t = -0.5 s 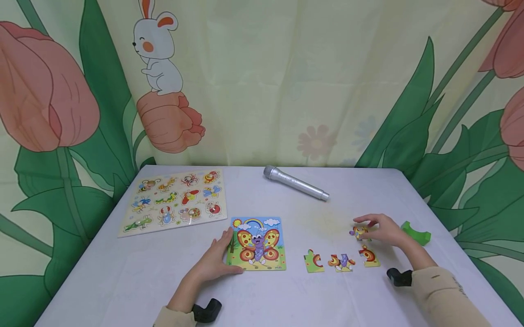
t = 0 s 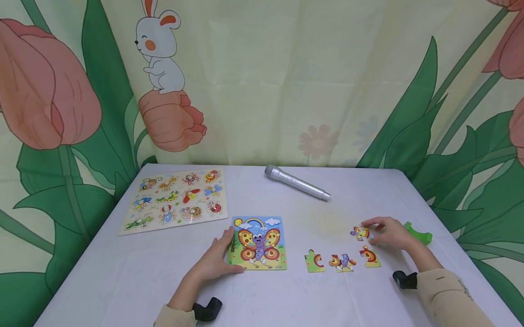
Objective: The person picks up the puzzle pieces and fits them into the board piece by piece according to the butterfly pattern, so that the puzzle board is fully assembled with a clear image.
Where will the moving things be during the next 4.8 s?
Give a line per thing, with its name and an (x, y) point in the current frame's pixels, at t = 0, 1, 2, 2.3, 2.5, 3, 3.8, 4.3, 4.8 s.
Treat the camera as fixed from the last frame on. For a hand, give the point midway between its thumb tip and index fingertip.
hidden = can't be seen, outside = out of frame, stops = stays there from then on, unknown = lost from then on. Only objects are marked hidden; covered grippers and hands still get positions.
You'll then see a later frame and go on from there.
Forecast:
yellow upper wing puzzle piece: (360, 233) (346, 229) (283, 236) (276, 237) stops
right hand: (369, 235) (355, 234) (292, 241) (283, 243) (280, 244) (279, 246) (279, 246) (288, 243) (304, 252)

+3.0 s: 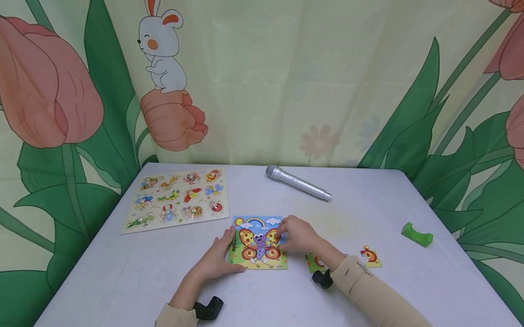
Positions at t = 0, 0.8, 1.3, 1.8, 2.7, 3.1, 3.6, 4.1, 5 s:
green corner puzzle piece: (314, 263) (314, 263) (314, 263) (314, 263) (316, 262) (316, 262) (310, 258) (288, 253) (247, 255)
right hand: (280, 245) (280, 245) (289, 243) (305, 251) (321, 264) (321, 263) (315, 261) (294, 257) (252, 257)

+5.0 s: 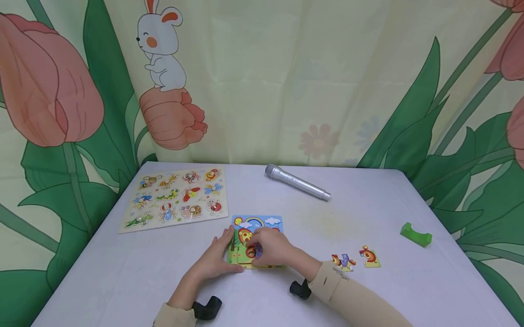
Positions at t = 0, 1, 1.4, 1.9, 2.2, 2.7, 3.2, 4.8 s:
right hand: (252, 257) (244, 258) (244, 258) (258, 255) (275, 252) (309, 251) (334, 250) (346, 265)

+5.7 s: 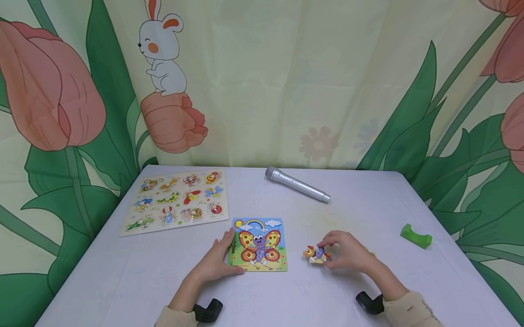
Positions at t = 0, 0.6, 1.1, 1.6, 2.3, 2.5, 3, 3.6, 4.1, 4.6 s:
purple butterfly body puzzle piece: (317, 254) (283, 255) (265, 255) (261, 256) stops
right hand: (323, 258) (292, 256) (272, 257) (263, 259) (262, 260) (262, 261) (258, 261) (257, 260) (285, 251) (328, 245)

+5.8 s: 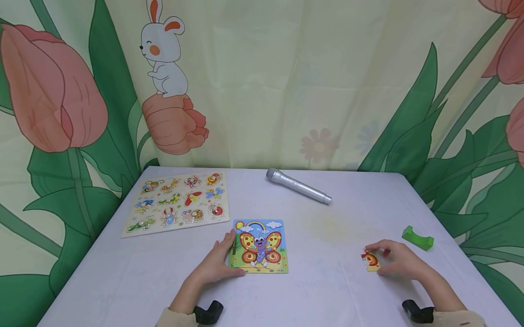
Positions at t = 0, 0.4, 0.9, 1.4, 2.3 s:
orange lower wing puzzle piece: (371, 261) (370, 262) (346, 256) (302, 253) (275, 257)
right hand: (375, 262) (375, 264) (349, 259) (305, 256) (278, 262)

